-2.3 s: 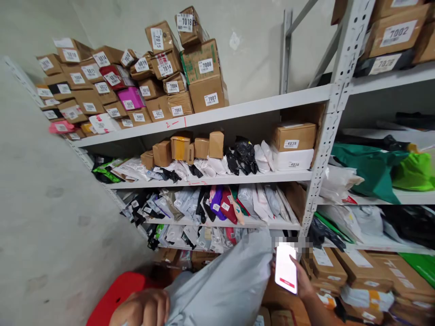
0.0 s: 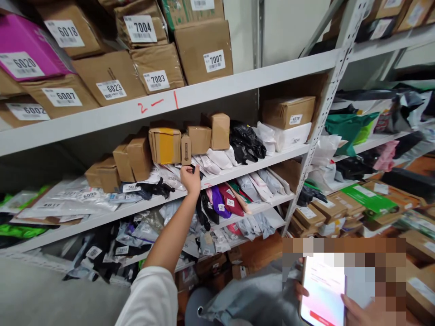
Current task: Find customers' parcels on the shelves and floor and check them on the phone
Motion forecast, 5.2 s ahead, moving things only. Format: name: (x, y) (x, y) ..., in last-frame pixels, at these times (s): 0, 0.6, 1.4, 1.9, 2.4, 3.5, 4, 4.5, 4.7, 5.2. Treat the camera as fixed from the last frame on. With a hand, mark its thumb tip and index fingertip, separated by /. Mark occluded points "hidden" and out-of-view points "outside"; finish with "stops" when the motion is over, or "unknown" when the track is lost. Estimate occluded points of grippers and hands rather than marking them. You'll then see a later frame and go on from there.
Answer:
large grey mailer bag: (262, 295) (252, 289) (254, 288) (253, 285) (252, 284) (264, 303) (266, 315) (268, 323) outside outside
smartphone: (324, 290) (291, 277) (281, 272) (278, 270) (280, 269) (292, 280) (295, 288) (298, 291) (299, 293) (301, 295)
small white parcel: hidden hidden (200, 165) (200, 166) (217, 207) (247, 238) (252, 249) (252, 252) stops
left hand: (196, 165)/(194, 165) (210, 174)/(207, 166) (201, 165)/(201, 159) (208, 169)/(205, 169) (208, 211)/(205, 209) (236, 245)/(231, 235) (240, 258)/(234, 243) (241, 261)/(234, 246) (242, 263)/(234, 246) (243, 264)/(235, 245)
right hand: (334, 294)/(307, 274) (302, 277)/(269, 254) (293, 275)/(260, 248) (288, 271)/(257, 250) (289, 272)/(259, 251) (303, 281)/(275, 264) (304, 288)/(281, 270) unknown

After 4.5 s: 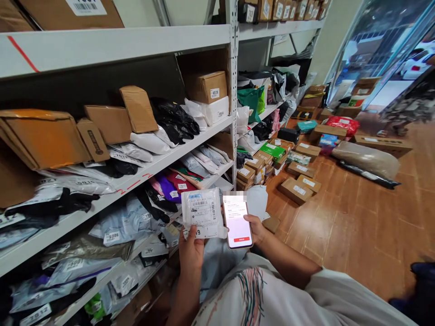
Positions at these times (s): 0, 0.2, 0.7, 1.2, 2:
large grey mailer bag: (223, 253) (224, 255) (225, 255) (226, 255) (243, 216)
small white parcel: (203, 214) (204, 214) (204, 214) (205, 214) (214, 219)
left hand: (194, 224)/(187, 217) (194, 226)/(187, 218) (196, 226)/(188, 216) (196, 225)/(189, 218) (218, 232)/(217, 227)

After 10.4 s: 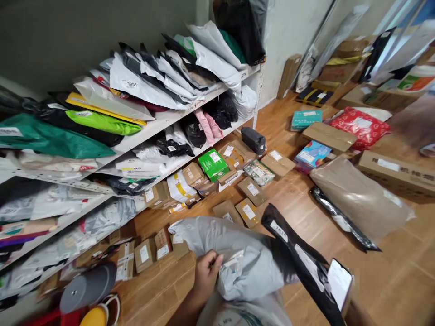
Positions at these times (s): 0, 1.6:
large grey mailer bag: (235, 254) outside
left hand: (221, 254)/(214, 268) outside

